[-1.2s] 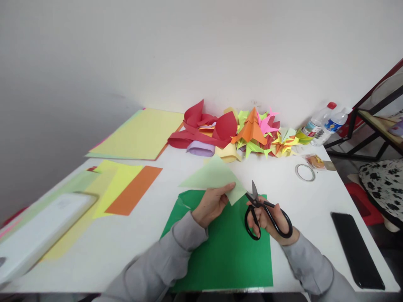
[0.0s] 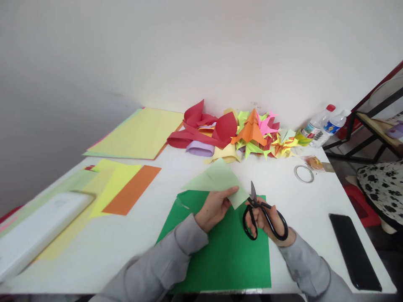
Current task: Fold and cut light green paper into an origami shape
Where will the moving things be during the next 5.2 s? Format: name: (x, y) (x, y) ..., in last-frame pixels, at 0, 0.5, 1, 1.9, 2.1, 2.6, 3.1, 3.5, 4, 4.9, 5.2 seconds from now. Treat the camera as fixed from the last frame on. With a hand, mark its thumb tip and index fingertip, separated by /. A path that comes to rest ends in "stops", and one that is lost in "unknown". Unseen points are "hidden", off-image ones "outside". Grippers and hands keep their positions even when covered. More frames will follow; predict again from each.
light green paper sheet: (217, 178) (210, 175) (212, 176) (223, 181) (223, 181) (223, 179) (226, 181) (224, 180) (221, 178) (224, 180) (226, 180)
left hand: (237, 187)/(234, 178) (231, 183)/(231, 177) (233, 185)/(233, 181) (242, 193)/(241, 190) (241, 192)/(241, 186) (238, 188)/(238, 184) (237, 187)/(236, 182) (236, 186)/(234, 182) (234, 184)/(231, 179) (236, 187)/(233, 182) (238, 188)/(236, 185)
right hand: (274, 206)/(248, 206) (280, 203)/(251, 203) (270, 205)/(248, 208) (273, 204)/(248, 201) (274, 203)/(249, 201) (273, 203)/(246, 203) (272, 204)/(246, 195) stops

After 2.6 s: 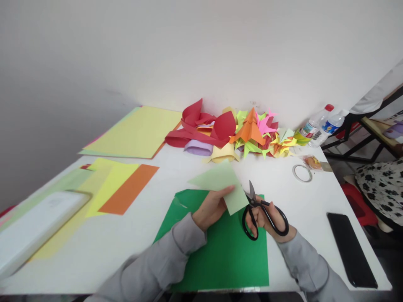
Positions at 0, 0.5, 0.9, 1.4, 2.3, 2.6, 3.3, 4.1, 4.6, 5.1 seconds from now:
black-handled scissors: (259, 211) (260, 212) (260, 210) (261, 210) (261, 211) (262, 211) (267, 204) (275, 195) (297, 177) (299, 177)
light green paper sheet: (222, 179) (224, 180) (223, 180) (220, 178) (223, 179) (224, 180) (221, 178) (225, 177) (228, 178) (231, 178)
left hand: (236, 187)/(236, 183) (236, 187)/(235, 181) (235, 185)/(233, 181) (232, 183)/(230, 178) (235, 186)/(232, 181) (236, 187)/(235, 184) (231, 184)/(230, 177) (232, 184)/(233, 180) (237, 187)/(236, 176) (240, 190)/(240, 179)
right hand: (271, 202)/(245, 202) (270, 204)/(244, 194) (273, 202)/(245, 193) (274, 203)/(245, 193) (275, 203)/(246, 192) (274, 203)/(246, 193) (287, 198)/(256, 187) (275, 193)/(268, 182) (294, 179)/(301, 173) (297, 181)/(303, 176)

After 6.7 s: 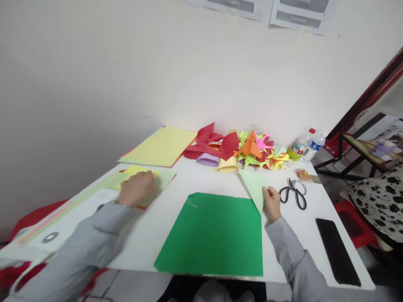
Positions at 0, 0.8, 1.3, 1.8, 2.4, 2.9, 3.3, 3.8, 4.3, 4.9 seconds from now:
light green paper sheet: (255, 185) (245, 191) (245, 194) (248, 194) (247, 202) (246, 203) (247, 204) (247, 205) (240, 196) (239, 196)
light green paper strip: (161, 181) (153, 189) stops
left hand: (156, 184)/(156, 179) (239, 179)/(241, 181) (240, 181)/(243, 182) (237, 187)/(245, 184) (242, 193)/(245, 191) (244, 190)/(246, 192) (243, 188)/(244, 191) (245, 193)/(244, 192) (238, 185)/(237, 185) (238, 184)/(236, 185)
right hand: (263, 188)/(263, 195) (251, 197)/(249, 192) (251, 200)/(248, 196) (265, 187)/(264, 190) (267, 186)/(265, 190) (263, 187)/(264, 190) (266, 187)/(264, 192) (266, 186)/(264, 188) (264, 189)/(261, 185) (251, 205)/(249, 196)

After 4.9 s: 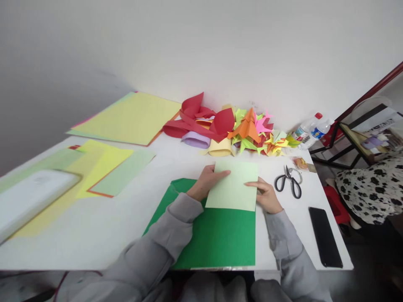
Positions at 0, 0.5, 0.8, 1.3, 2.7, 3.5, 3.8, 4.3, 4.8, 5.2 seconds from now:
light green paper sheet: (234, 185) (251, 173) (247, 178) (244, 179) (243, 174) (243, 181) stops
left hand: (233, 172)/(230, 172) (227, 176)/(233, 160) (235, 185)/(237, 166) (237, 185)/(237, 181) (237, 177)/(227, 160) (239, 180)/(235, 176) (239, 179)/(235, 177) (236, 173)/(230, 181) (233, 170)/(224, 181) (231, 169)/(221, 180)
right hand: (247, 195)/(246, 186) (256, 187)/(259, 181) (254, 190)/(257, 184) (252, 193)/(253, 185) (255, 181)/(261, 182) (261, 177)/(262, 187) stops

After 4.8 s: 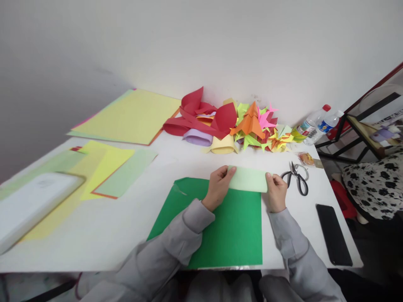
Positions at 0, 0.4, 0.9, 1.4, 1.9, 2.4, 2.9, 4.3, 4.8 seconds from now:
light green paper sheet: (248, 180) (247, 180) (247, 180) (247, 180) (247, 179) (248, 180) (249, 180) (237, 180) (237, 180)
left hand: (237, 168)/(228, 179) (236, 167)/(226, 179) (235, 167)/(224, 179) (234, 168)/(223, 180) (234, 168)/(224, 180) (235, 169)/(226, 181) (236, 169)/(230, 180) (224, 170)/(219, 177) (223, 171)/(218, 177)
right hand: (268, 175)/(266, 183) (266, 175)/(266, 184) (266, 175)/(265, 184) (266, 175)/(266, 186) (266, 175)/(268, 187) (267, 174)/(268, 185) (268, 174)/(267, 185) (251, 174)/(255, 183) (251, 173)/(255, 183)

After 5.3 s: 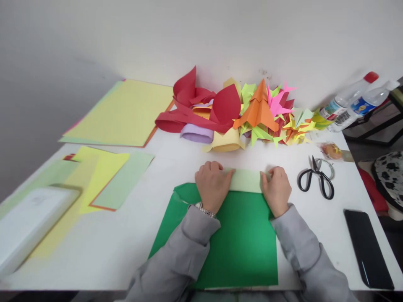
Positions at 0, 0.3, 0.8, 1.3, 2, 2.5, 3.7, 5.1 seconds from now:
left hand: (230, 169)/(222, 171) (234, 176)/(236, 177) (246, 202)/(245, 185) (243, 206)/(245, 188) (246, 204)/(246, 187) (247, 205)/(247, 186) (246, 205)/(247, 188) (249, 216)/(251, 187)
right hand: (264, 172)/(267, 174) (262, 174)/(262, 177) (253, 190)/(258, 178) (253, 193)/(258, 178) (253, 192)/(256, 181) (253, 195)/(256, 182) (254, 192)/(256, 181) (252, 193)/(250, 185)

